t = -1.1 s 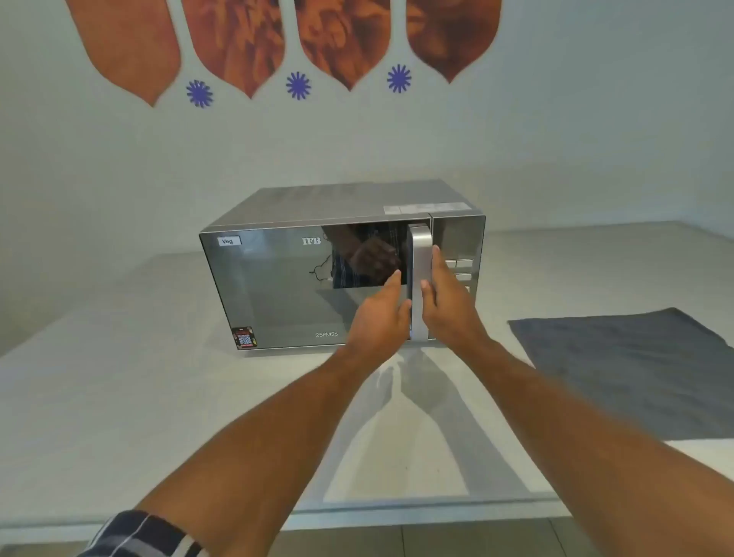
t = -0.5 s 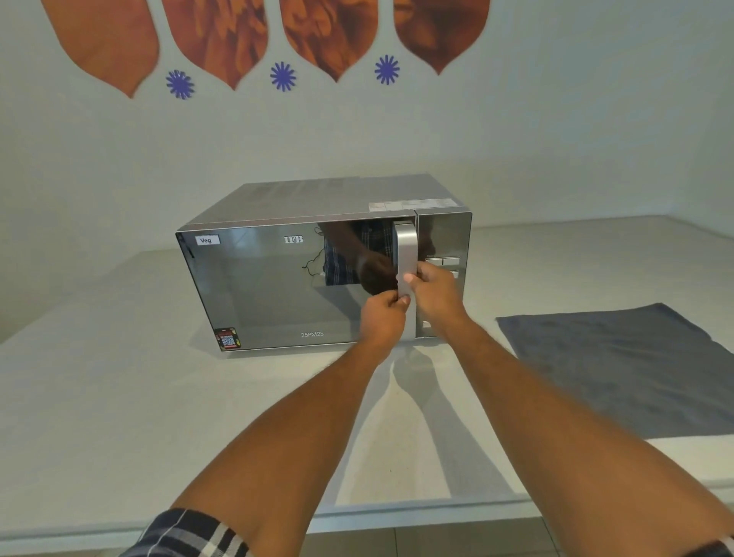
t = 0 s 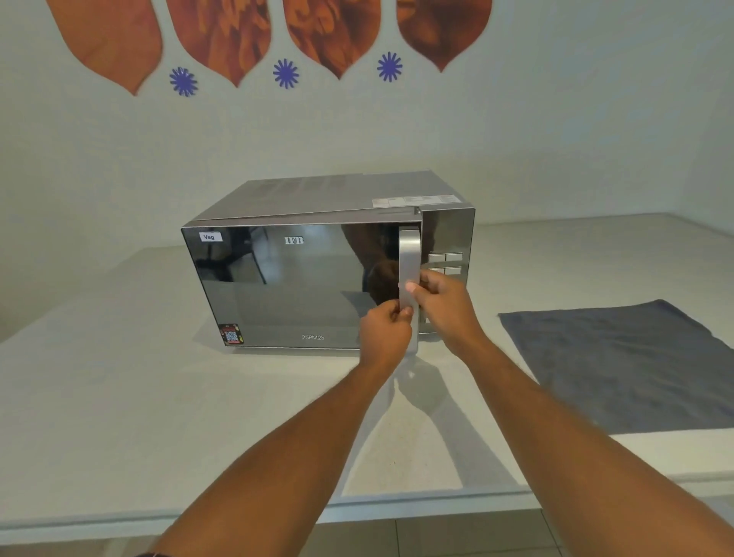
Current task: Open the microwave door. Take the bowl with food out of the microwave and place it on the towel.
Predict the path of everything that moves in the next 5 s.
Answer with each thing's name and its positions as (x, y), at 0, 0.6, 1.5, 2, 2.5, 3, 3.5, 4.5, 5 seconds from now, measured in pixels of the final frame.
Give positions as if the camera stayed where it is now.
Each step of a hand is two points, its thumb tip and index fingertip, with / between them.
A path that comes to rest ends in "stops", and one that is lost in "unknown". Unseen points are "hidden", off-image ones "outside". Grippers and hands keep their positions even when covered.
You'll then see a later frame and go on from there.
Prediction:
mirrored microwave door with silver handle: (307, 286) (294, 308) (249, 354) (110, 371) stops
glass bowl with orange food: hidden hidden (318, 269) (318, 269) (318, 269) (318, 269) (319, 268) (381, 314) (506, 343)
left hand: (406, 303)/(409, 312) (433, 388)/(423, 365) (341, 370)/(245, 354) (296, 346)/(246, 318) (307, 292)/(303, 280) (300, 275)/(292, 261) (297, 267)/(305, 269) (360, 329)/(372, 310) (479, 352)/(491, 334)
right hand: (407, 279)/(405, 273) (413, 293)/(408, 283) (371, 302)/(356, 308) (353, 298)/(341, 303) (343, 274)/(339, 269) (346, 265)/(341, 263) (334, 262)/(330, 266) (406, 315)/(393, 300) (531, 350)/(516, 335)

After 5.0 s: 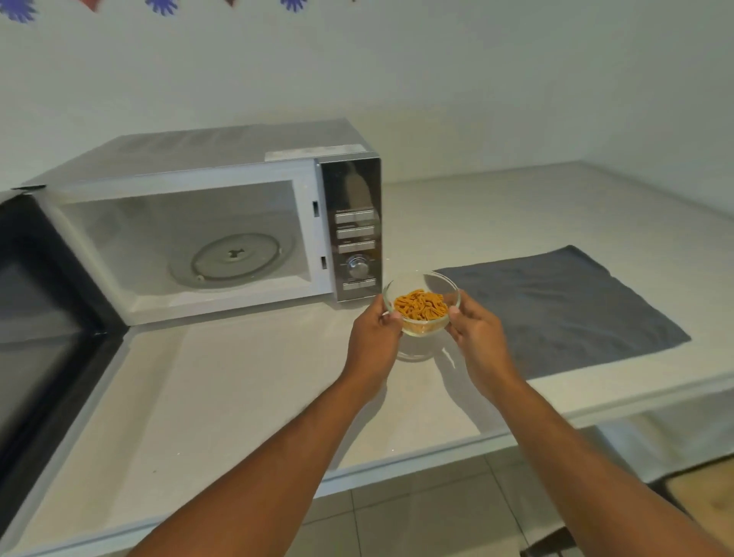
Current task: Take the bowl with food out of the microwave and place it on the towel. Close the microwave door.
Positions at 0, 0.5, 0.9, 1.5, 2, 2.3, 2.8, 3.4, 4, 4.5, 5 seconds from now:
mirrored microwave door with silver handle: (40, 333) (40, 333) (40, 333) (40, 333) (40, 333) (40, 333) (40, 333) outside (151, 305) (185, 278) (201, 258)
glass bowl with orange food: (421, 304) (497, 287) (510, 288) stops
left hand: (395, 316)/(407, 296) (475, 290)/(480, 281) (488, 290)/(492, 283) (476, 296)/(458, 280) (340, 331)/(334, 316) (218, 363)/(190, 337) (49, 442)/outside (171, 455)/(139, 406) (263, 408)/(262, 393) (284, 302)/(294, 300) (313, 246)/(312, 247)
right hand: (446, 309)/(431, 295) (525, 298)/(511, 282) (535, 299)/(521, 286) (554, 284)/(557, 274) (383, 318)/(372, 312) (251, 339)/(243, 331) outside outside (218, 230)/(191, 234) (297, 268)/(296, 252) (318, 230)/(323, 222)

